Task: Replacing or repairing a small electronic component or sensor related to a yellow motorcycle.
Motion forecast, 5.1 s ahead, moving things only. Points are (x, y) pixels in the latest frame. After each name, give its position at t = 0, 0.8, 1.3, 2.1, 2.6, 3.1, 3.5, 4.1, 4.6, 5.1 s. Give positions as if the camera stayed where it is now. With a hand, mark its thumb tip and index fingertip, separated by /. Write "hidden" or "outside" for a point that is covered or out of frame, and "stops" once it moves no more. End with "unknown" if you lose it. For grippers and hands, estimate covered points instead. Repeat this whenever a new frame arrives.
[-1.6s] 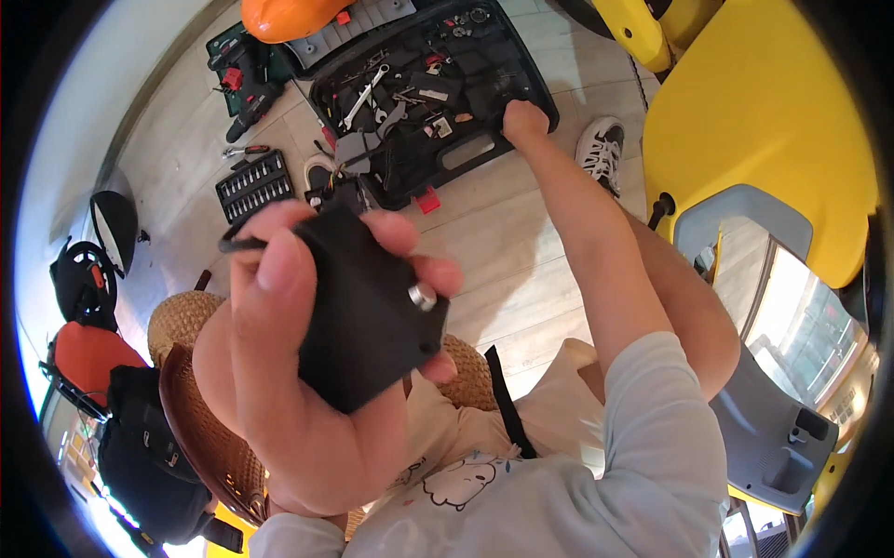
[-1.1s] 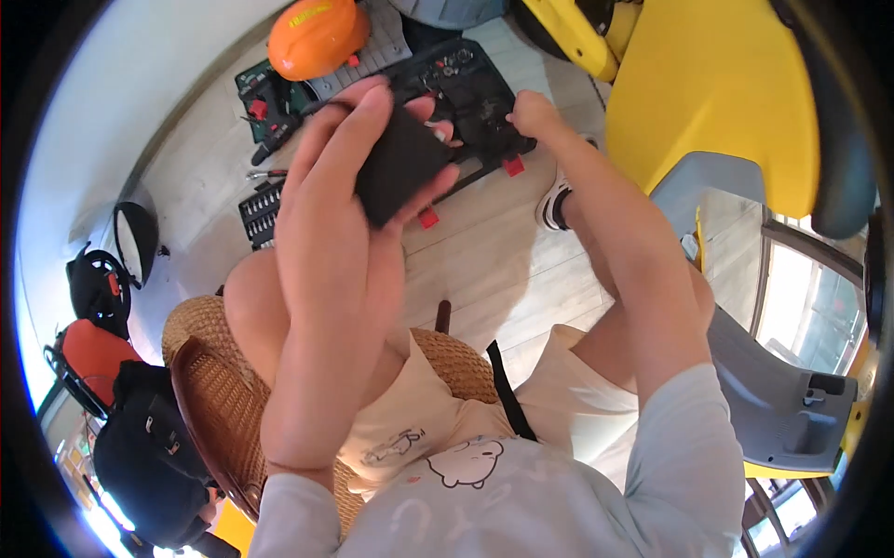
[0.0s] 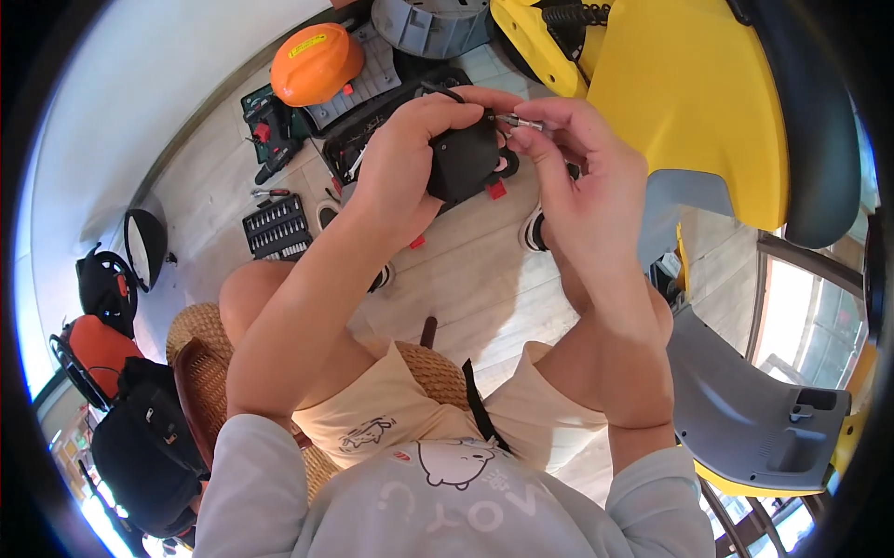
small black electronic module with cable: (464, 156) (456, 165) (448, 139) (434, 133) (433, 136) (443, 142) (443, 149) (451, 152) (451, 149) (447, 145)
small silver screwdriver bit: (524, 123) (512, 130) (497, 129) (505, 118) (514, 125) (514, 122) (502, 121) (514, 126) (512, 127) (504, 126)
left hand: (467, 106)/(508, 101) (460, 118)/(496, 108) (493, 146)/(491, 122) (491, 119)/(488, 109) (493, 133)/(492, 112) (494, 133)/(495, 111) (493, 140)/(498, 114) (499, 134)/(502, 114) (507, 134)/(506, 113) (510, 139)/(506, 115)
right hand: (526, 129)/(525, 113) (513, 132)/(515, 117) (505, 132)/(515, 125) (511, 132)/(517, 117) (516, 136)/(520, 126) (518, 134)/(526, 121) (512, 126)/(515, 131) (535, 104)/(500, 141) (536, 99)/(493, 136) (530, 100)/(489, 135)

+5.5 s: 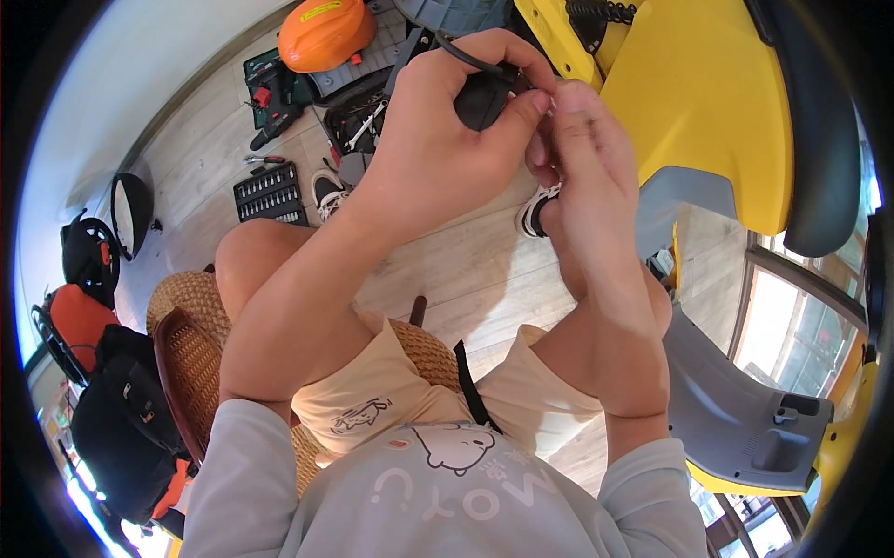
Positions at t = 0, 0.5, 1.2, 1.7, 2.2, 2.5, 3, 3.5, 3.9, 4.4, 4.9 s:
small black electronic module with cable: (483, 98) (492, 101) (491, 106) (494, 115) (494, 114) (490, 104) (497, 105) (505, 120) (498, 122) (516, 136) (502, 123)
left hand: (548, 106)/(546, 84) (556, 116)/(558, 86) (555, 118)/(555, 87) (556, 123)/(558, 84) (552, 124)/(553, 91) (554, 115)/(547, 93) (513, 134)/(540, 48) (519, 156)/(551, 59) (517, 155)/(552, 71) (545, 157)/(565, 85) (536, 142)/(548, 46)
right hand: (572, 77)/(526, 118) (586, 82)/(549, 115) (573, 86)/(561, 127) (575, 82)/(527, 104) (575, 84)/(528, 122) (568, 81)/(529, 126) (565, 96)/(566, 96) (566, 94)/(562, 106) (562, 99)/(562, 110) (586, 83)/(576, 88) (573, 98)/(563, 84)

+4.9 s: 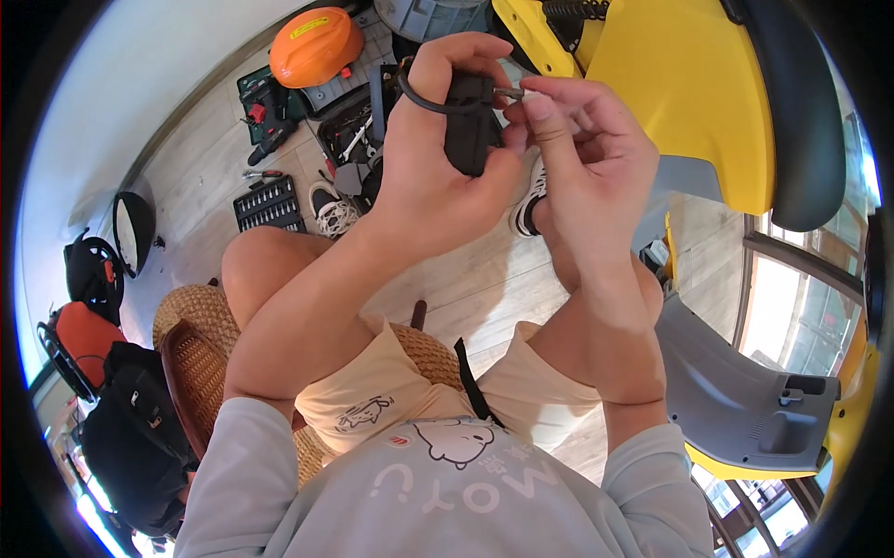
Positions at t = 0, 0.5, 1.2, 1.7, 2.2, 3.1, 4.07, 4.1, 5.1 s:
small black electronic module with cable: (469, 123) (476, 131) (467, 118) (472, 122) (466, 114) (472, 119) (526, 148) (528, 144) (581, 225)
small silver screwdriver bit: (514, 93) (520, 95) (507, 89) (514, 93) (506, 94) (523, 99) hidden hidden (474, 143)
left hand: (504, 138)/(504, 48) (510, 142)/(511, 52) (490, 135)/(510, 54) (496, 142)/(512, 67) (506, 133)/(507, 56) (500, 144)/(513, 60) (527, 157)/(550, 84) (529, 153)/(542, 76) (601, 193)/(609, 226)
right hand: (534, 93)/(525, 82) (540, 91)/(528, 67) (514, 94)/(515, 86) (528, 86)/(532, 92) (514, 95)/(516, 91) (528, 105)/(532, 97) (556, 106)/(546, 108) (554, 102)/(545, 103) (468, 148)/(469, 147)

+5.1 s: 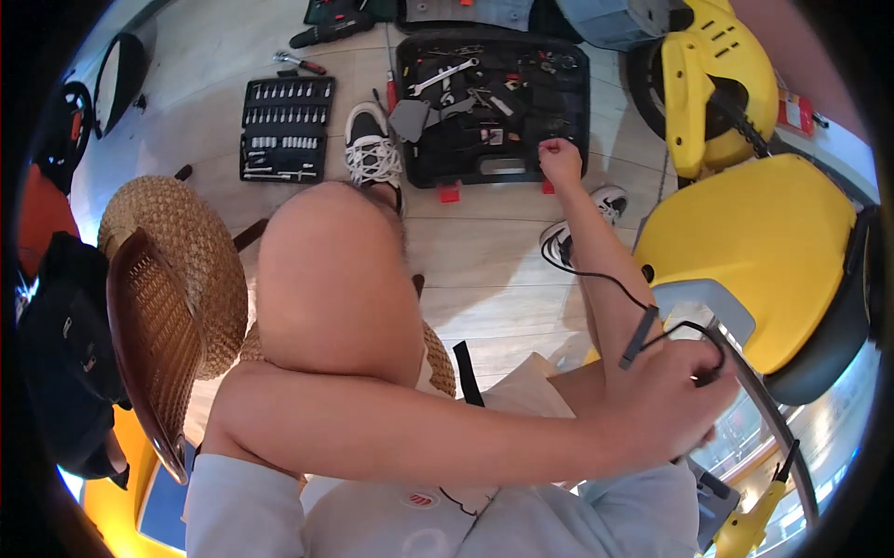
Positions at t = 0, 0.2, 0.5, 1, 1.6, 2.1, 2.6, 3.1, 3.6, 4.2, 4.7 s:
small black electronic module with cable: (703, 384) (727, 359) (736, 354) (756, 305) (757, 324) (770, 302) (702, 370) (672, 441) (675, 459) (668, 482) (668, 482)
small silver screwdriver bit: (552, 148) (539, 136) (490, 108) hidden hidden hidden hidden hidden hidden hidden hidden
long red-handled screwdriver: (390, 73) (390, 73) (390, 73) (401, 68) (390, 85) (485, 168) (721, 512) (698, 533) (692, 544) stops
left hand: (730, 378)/(719, 398) (764, 346)/(757, 367) (765, 349)/(759, 357) (805, 295)/(793, 271) (813, 322)/(800, 279) (762, 47)/(835, 204) (763, 375)/(801, 336) (708, 464)/(761, 414) (715, 476)/(773, 438) (708, 509)/(776, 458) (702, 516)/(776, 455)
right hand: (543, 149)/(544, 148) (533, 134)/(535, 132) (490, 113)/(496, 107) (393, 89)/(400, 82) (386, 111)/(395, 106) (503, 78)/(521, 71) (707, 516)/(731, 520) (686, 534)/(704, 541) (680, 546)/(700, 553) stops

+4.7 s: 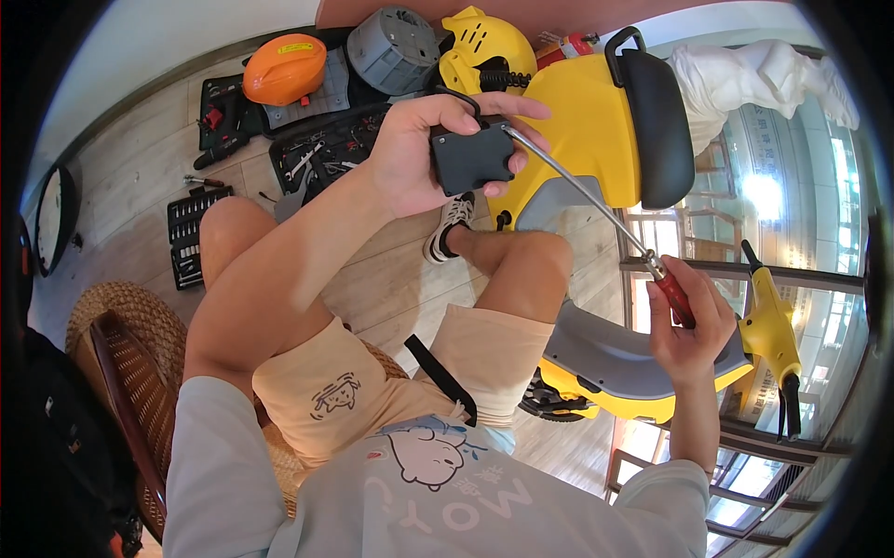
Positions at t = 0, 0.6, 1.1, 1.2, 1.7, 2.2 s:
small black electronic module with cable: (472, 156) (473, 152) (470, 157) (483, 163) (460, 142) (450, 119)
long red-handled screwdriver: (640, 248) (643, 253) (651, 232) (659, 235) (638, 205) (637, 204)
left hand: (463, 116)/(543, 113) (477, 125)/(538, 117) (467, 160)/(528, 120) (472, 163)/(532, 129) (459, 152)/(512, 109) (449, 147)/(506, 92)
right hand: (654, 283)/(669, 258) (660, 290)/(677, 265) (696, 256)/(701, 239) (703, 252)/(703, 237) (666, 244)/(679, 222) (674, 215)/(666, 239)

